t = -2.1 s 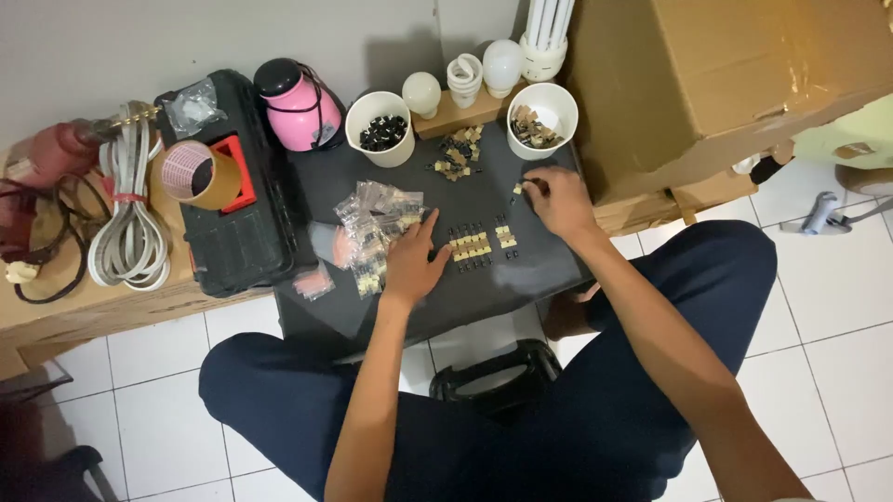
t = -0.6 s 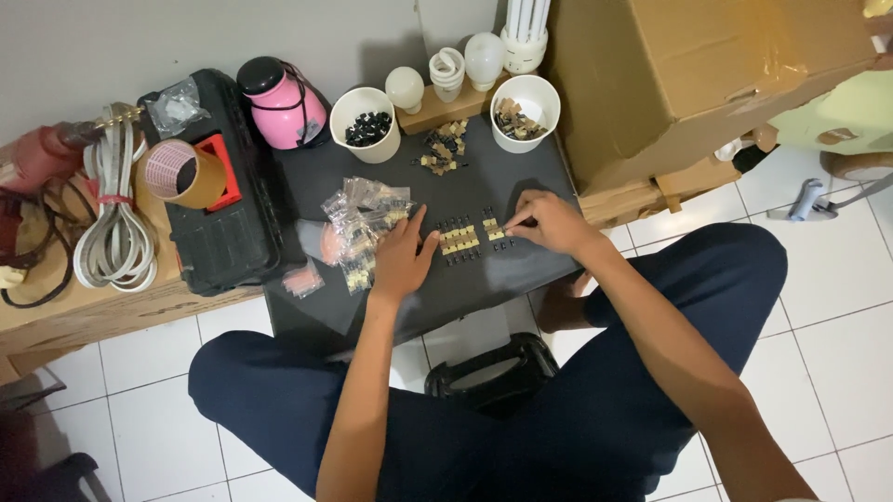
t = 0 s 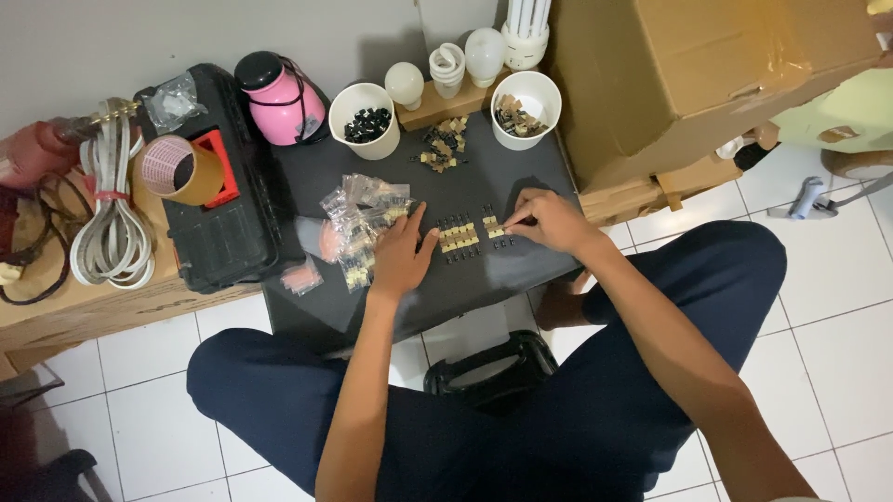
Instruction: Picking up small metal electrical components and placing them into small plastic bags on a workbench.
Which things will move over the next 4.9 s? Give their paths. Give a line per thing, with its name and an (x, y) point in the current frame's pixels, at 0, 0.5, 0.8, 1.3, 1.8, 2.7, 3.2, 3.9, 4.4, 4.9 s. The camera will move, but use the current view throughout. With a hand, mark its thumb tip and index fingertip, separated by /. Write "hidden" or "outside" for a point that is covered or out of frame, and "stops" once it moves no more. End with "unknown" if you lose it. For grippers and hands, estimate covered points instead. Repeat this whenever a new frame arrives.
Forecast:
small brass electrical contact: hidden hidden (462, 162) (469, 181) (471, 186) (502, 217) stops
right hand: (506, 229)/(501, 228) (488, 190)/(483, 181) (468, 167)/(461, 158) (481, 168)/(471, 168) (473, 178)/(477, 166) (503, 209)/(497, 198) (503, 209)/(497, 198) (495, 211)/(486, 201) stops

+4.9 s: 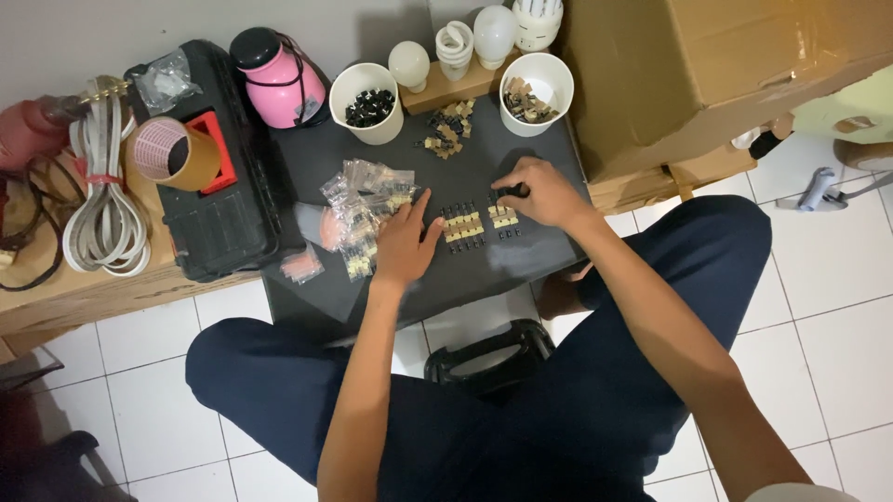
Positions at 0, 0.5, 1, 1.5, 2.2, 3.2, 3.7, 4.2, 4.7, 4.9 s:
small brass electrical contact: hidden hidden hidden (458, 137) (483, 166) (479, 159) (477, 157) (476, 158) (472, 163) (468, 167)
right hand: (502, 196)/(489, 186) (486, 171)/(482, 161) (458, 143)/(449, 135) (458, 134)/(453, 132) (484, 156)/(486, 164) (478, 160)/(484, 160) (483, 149)/(485, 156) (479, 158)/(483, 163) (476, 161)/(479, 160) (468, 161)/(466, 157)

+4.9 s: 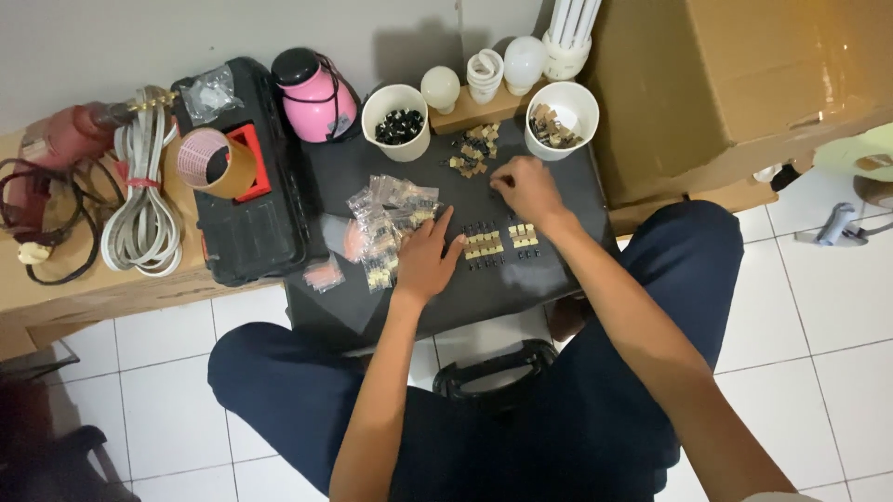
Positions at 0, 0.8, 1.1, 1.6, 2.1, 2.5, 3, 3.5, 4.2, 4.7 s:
small brass electrical contact: (494, 185) (495, 185) (497, 185) (495, 184) (495, 184) (495, 184) (496, 185) (498, 189) (539, 223) (542, 236)
right hand: (494, 180)/(492, 176) (499, 180)/(492, 178) (500, 178)/(496, 177) (501, 177)/(495, 176) (500, 179)/(494, 178) (498, 177)/(494, 177) (498, 177)/(495, 176) (499, 185)/(495, 179) (542, 221)/(535, 219) (547, 238)/(538, 235)

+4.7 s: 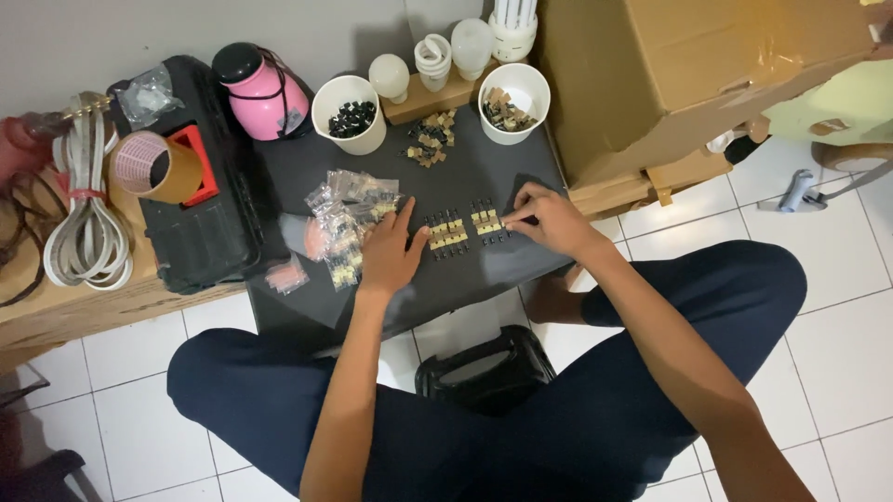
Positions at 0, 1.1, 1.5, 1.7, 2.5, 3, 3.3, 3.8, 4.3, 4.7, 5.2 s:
small brass electrical contact: hidden hidden hidden hidden (421, 155) (446, 166) (447, 171) (448, 175) (449, 176) (453, 177) (475, 180)
right hand: (508, 224)/(499, 222) (481, 185)/(475, 176) (425, 156)/(421, 142) (415, 153)/(418, 140) (415, 148)/(415, 146) (445, 167)/(444, 162) (450, 166)/(443, 159) (448, 171)/(434, 159) (449, 172)/(438, 159) (454, 174)/(440, 161) (479, 174)/(466, 162)

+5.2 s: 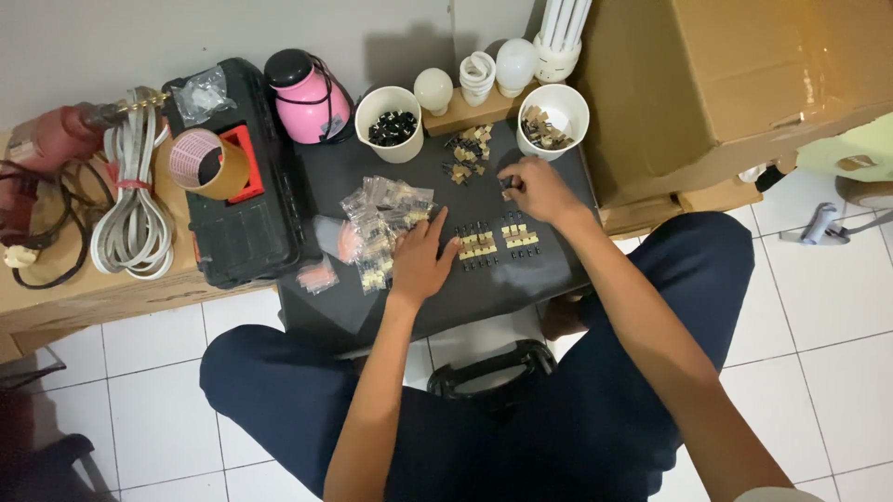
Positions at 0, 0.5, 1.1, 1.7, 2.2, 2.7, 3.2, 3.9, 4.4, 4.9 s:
small brass electrical contact: (507, 194) (534, 214) (531, 223) stops
right hand: (511, 189)/(498, 176) (537, 212)/(530, 197) (530, 214)/(524, 205) (524, 222)/(518, 201) (532, 223)/(526, 202) (532, 235)/(526, 210) (533, 240)/(527, 215) (532, 224)/(528, 206) (531, 222)/(525, 205) (500, 189)/(494, 179)

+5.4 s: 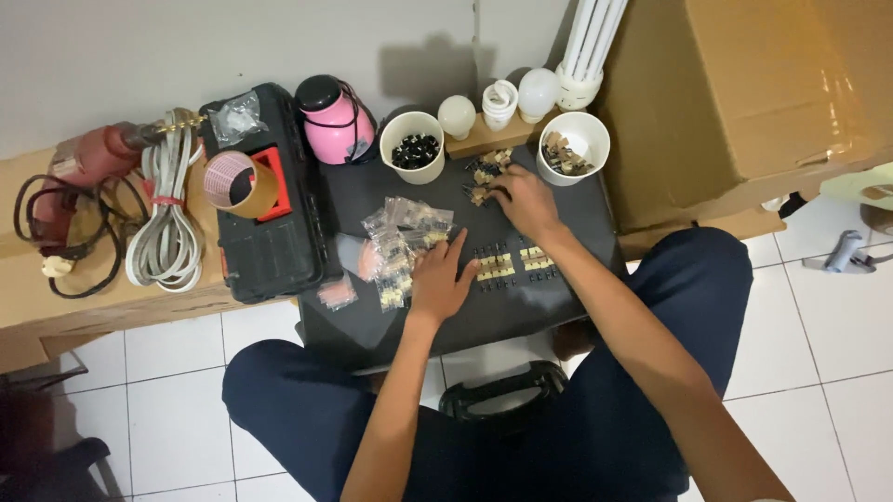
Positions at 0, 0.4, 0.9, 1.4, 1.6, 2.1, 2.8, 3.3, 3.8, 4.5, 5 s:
small brass electrical contact: (493, 190) (511, 194) (512, 198) (522, 204) (540, 211) (561, 249) (557, 257) stops
right hand: (495, 191)/(490, 186) (513, 193)/(512, 195) (518, 198)/(510, 199) (531, 204)/(520, 206) (544, 211)/(536, 214) (562, 247)/(553, 243) (561, 257)/(552, 253) (561, 257)/(553, 252) (558, 244)/(550, 239) (499, 195)/(497, 187) (514, 197)/(509, 200)

